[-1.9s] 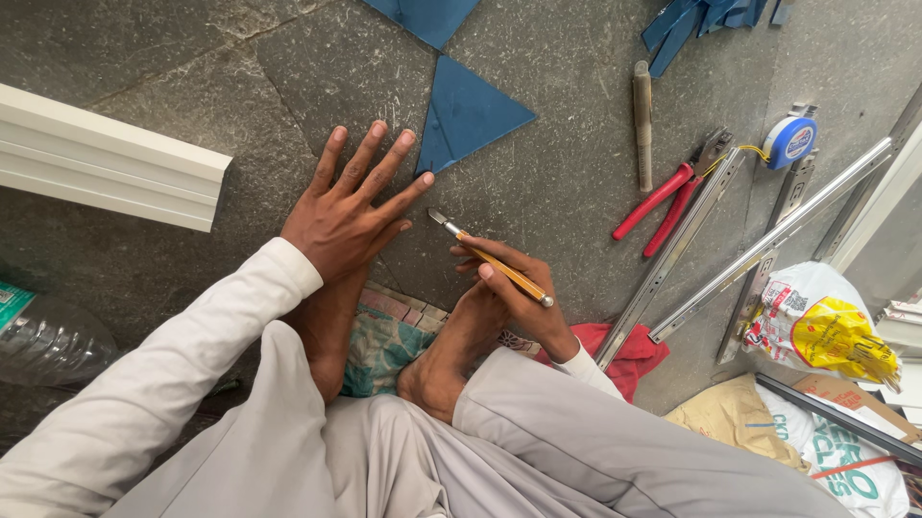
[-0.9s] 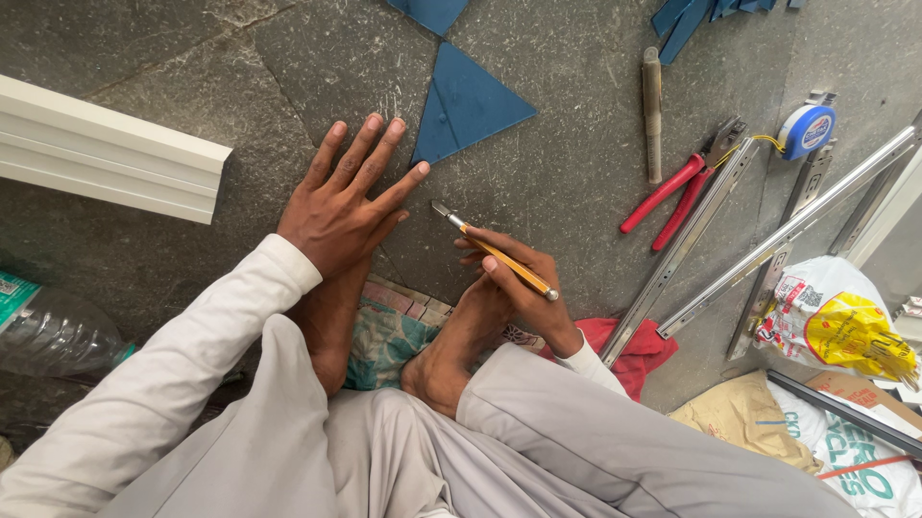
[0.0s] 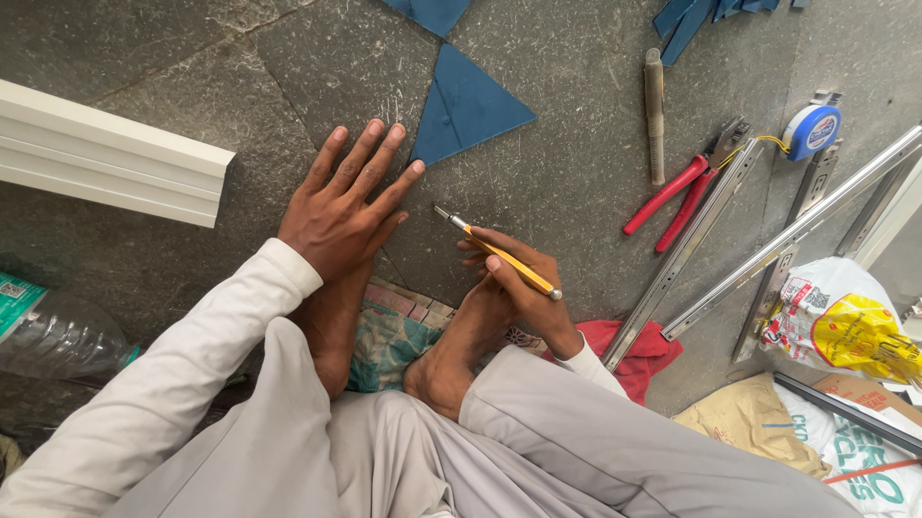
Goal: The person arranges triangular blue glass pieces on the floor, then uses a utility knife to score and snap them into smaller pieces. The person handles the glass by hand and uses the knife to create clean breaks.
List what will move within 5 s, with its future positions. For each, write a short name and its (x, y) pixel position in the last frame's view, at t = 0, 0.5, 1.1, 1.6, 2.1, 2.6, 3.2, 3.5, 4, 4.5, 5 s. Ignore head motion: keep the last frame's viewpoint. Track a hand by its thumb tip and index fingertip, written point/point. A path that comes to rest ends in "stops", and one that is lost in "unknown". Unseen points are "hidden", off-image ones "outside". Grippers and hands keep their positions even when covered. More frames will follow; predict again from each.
yellow-handled glass cutter: (500, 255) (501, 258) (607, 231) (574, 199) (599, 167) (495, 121) (494, 118) (494, 119) (488, 121) stops
left hand: (404, 215)/(420, 164) (407, 215)/(393, 138) (401, 207)/(397, 135) (400, 207)/(396, 135) (403, 206)/(408, 139) (403, 205)/(423, 153) (402, 204)/(424, 155) (403, 203)/(424, 154) (403, 204)/(423, 155) (419, 200)/(450, 153) (424, 173)/(438, 131)
right hand: (492, 260)/(476, 228) (520, 264)/(478, 233) (579, 220)/(571, 195) (547, 218)/(557, 175) (588, 169)/(595, 135) (485, 131)/(487, 84) (480, 130)/(484, 76) stops

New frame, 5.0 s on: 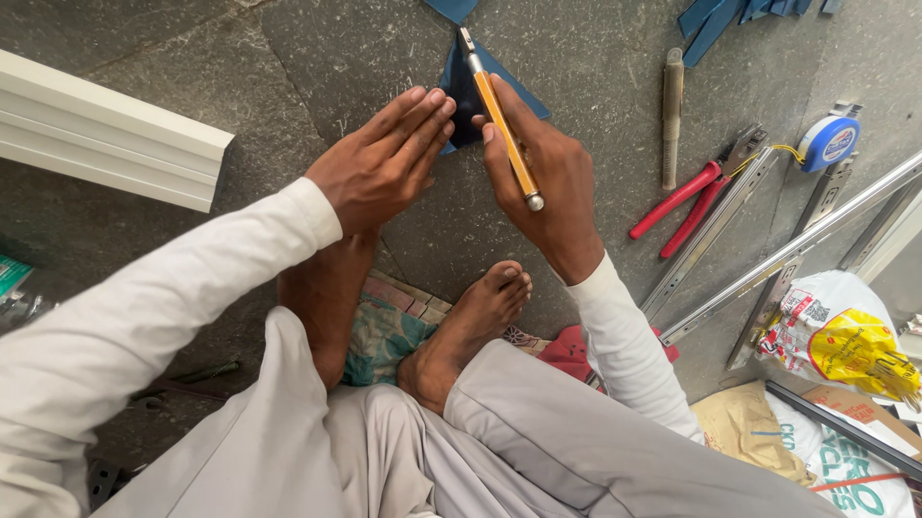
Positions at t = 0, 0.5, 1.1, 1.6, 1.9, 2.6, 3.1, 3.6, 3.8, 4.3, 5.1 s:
yellow-handled glass cutter: (498, 119) (497, 111) (493, 122) (492, 140) (491, 148) (493, 199) (493, 221) (527, 235) (549, 249) (502, 234) (523, 178)
blue glass triangle: (470, 99) (470, 99) (470, 99) (470, 99) (470, 99) (470, 99) (470, 99) (476, 105) (474, 154) (473, 173) (469, 177)
left hand: (429, 165)/(446, 122) (414, 159)/(440, 124) (412, 172)/(434, 139) (410, 175)/(430, 137) (415, 168)/(431, 135) (416, 159)/(435, 128) (418, 149)/(435, 120) (429, 163)/(440, 123) (424, 192)/(436, 172) (405, 242)/(426, 210) (408, 221)/(410, 156)
right hand: (491, 127)/(493, 70) (486, 109)/(482, 64) (486, 131)/(482, 72) (485, 149)/(481, 90) (483, 161)/(483, 101) (484, 209)/(488, 152) (486, 231)/(489, 178) (522, 235)/(523, 194) (538, 251)/(542, 214) (491, 251)/(515, 264) (518, 195)/(535, 179)

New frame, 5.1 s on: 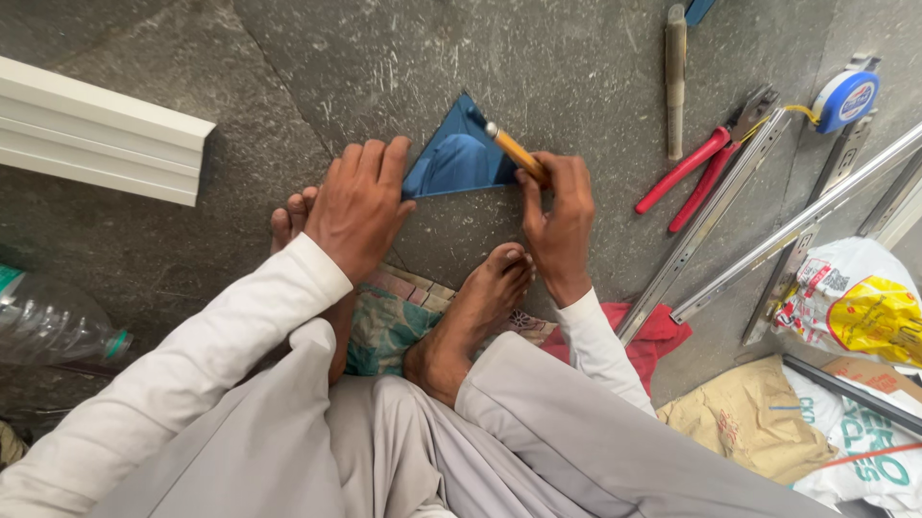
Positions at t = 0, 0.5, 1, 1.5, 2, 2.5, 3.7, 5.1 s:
yellow-handled glass cutter: (521, 157) (504, 172) (525, 172) (541, 174) (570, 170) (576, 171) (490, 211) (487, 212)
blue glass triangle: (464, 157) (463, 149) (464, 154) (473, 176) (487, 184) (485, 191) (460, 137) (459, 132)
left hand: (406, 208)/(403, 140) (402, 194)/(399, 138) (402, 196)/(397, 134) (400, 199)/(404, 137) (432, 220)/(416, 154) (441, 221)/(435, 170) (426, 196)/(432, 175) (426, 196)/(424, 183)
right hand: (517, 175)/(534, 157) (507, 189)/(531, 154) (512, 190)/(535, 160) (518, 200)/(522, 198) (539, 211)/(537, 207) (551, 214)/(545, 208) (495, 236)/(483, 227) (498, 240)/(479, 233)

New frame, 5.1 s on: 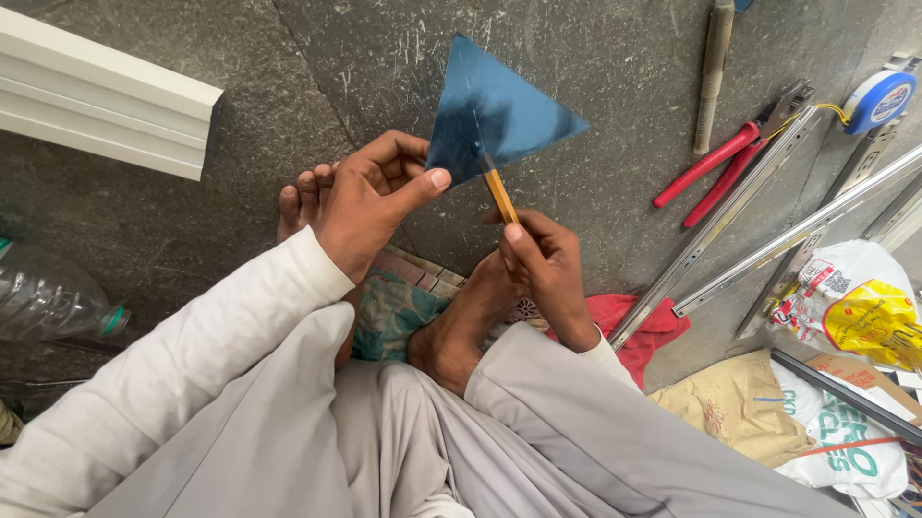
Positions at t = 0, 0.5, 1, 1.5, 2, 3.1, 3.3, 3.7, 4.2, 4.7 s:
yellow-handled glass cutter: (500, 197) (493, 200) (493, 207) (490, 199) (463, 220) (462, 219) (462, 217) (462, 215) (469, 226) (462, 216)
blue glass triangle: (491, 117) (488, 115) (467, 124) (451, 122) (429, 121) (426, 120) (423, 119) (427, 123) (467, 143) (629, 70)
grey-blue glass offcut: hidden hidden (509, 65) (509, 65) (509, 65) (512, 103) (562, 77) hidden hidden hidden
left hand: (440, 178)/(438, 163) (440, 177)/(438, 160) (449, 177)/(448, 160) (433, 170)/(435, 152) (415, 165)/(417, 147) (412, 163)/(411, 146) (411, 163)/(413, 148) (411, 167)/(416, 147) (441, 197)/(449, 166) (415, 173)/(431, 160)
right hand: (511, 227)/(490, 218) (506, 229)/(479, 221) (507, 239)/(475, 225) (495, 229)/(496, 206) (512, 126)/(573, 47) (522, 112)/(563, 67) (594, 76)/(637, 33) (776, 42)/(836, 11) (499, 160)/(485, 148) (648, 90)/(640, 90)

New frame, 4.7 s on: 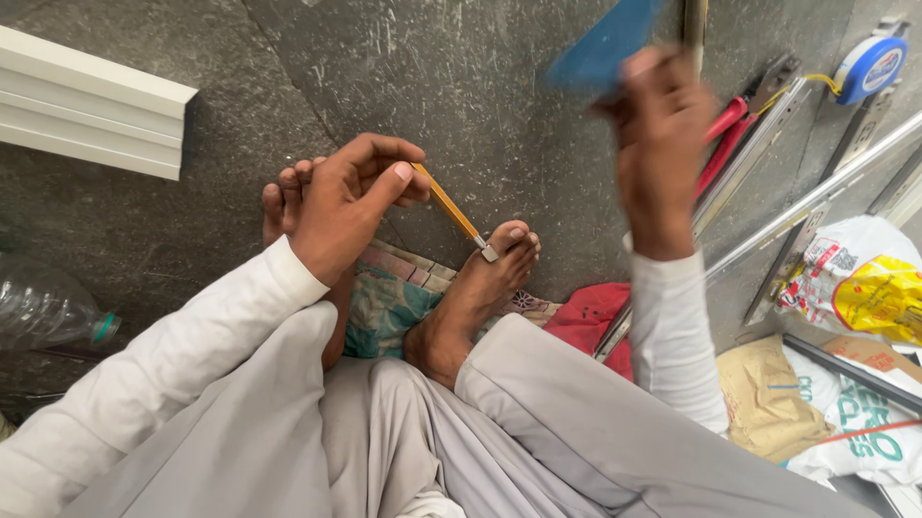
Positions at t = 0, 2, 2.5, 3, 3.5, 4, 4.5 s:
yellow-handled glass cutter: (451, 209) (595, 179) (564, 154) (518, 98) (522, 97) (518, 92) (521, 100)
blue glass triangle: hidden (446, 48) (476, 54) (459, 53) stops
left hand: (400, 168)/(417, 155) (377, 64)/(370, 9) (425, 164)/(416, 89) (423, 161)/(426, 95) (422, 155)/(429, 98) (418, 147)/(427, 99) (417, 147)/(430, 102)
right hand: (628, 69)/(621, 70) (568, 181)/(572, 145) (564, 158)/(558, 113) (497, 97)/(507, 44) (505, 94)/(508, 40) (498, 78)/(495, 35) (506, 91)/(505, 40)

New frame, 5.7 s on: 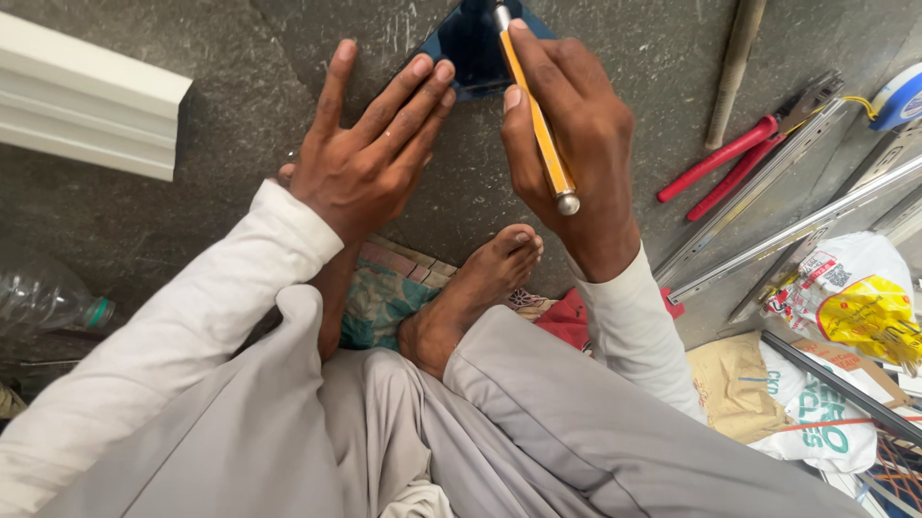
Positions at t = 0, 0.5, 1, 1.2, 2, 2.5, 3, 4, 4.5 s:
yellow-handled glass cutter: (533, 107) (529, 107) (524, 127) (523, 136) (539, 222) (534, 117) (535, 109) (578, 164) (519, 144)
left hand: (423, 134)/(442, 95) (428, 139)/(447, 99) (428, 139)/(446, 99) (426, 140)/(441, 101) (421, 143)/(448, 90) (423, 128)/(445, 80) (424, 126)/(446, 83) (402, 115)/(384, 32) (395, 90)/(365, 47)
right hand: (523, 93)/(521, 40) (519, 113)/(516, 39) (519, 133)/(517, 64) (520, 136)/(518, 64) (534, 210)/(530, 149) (527, 118)/(534, 58) (526, 104)/(521, 53) (561, 134)/(538, 145) (507, 165)/(518, 128)

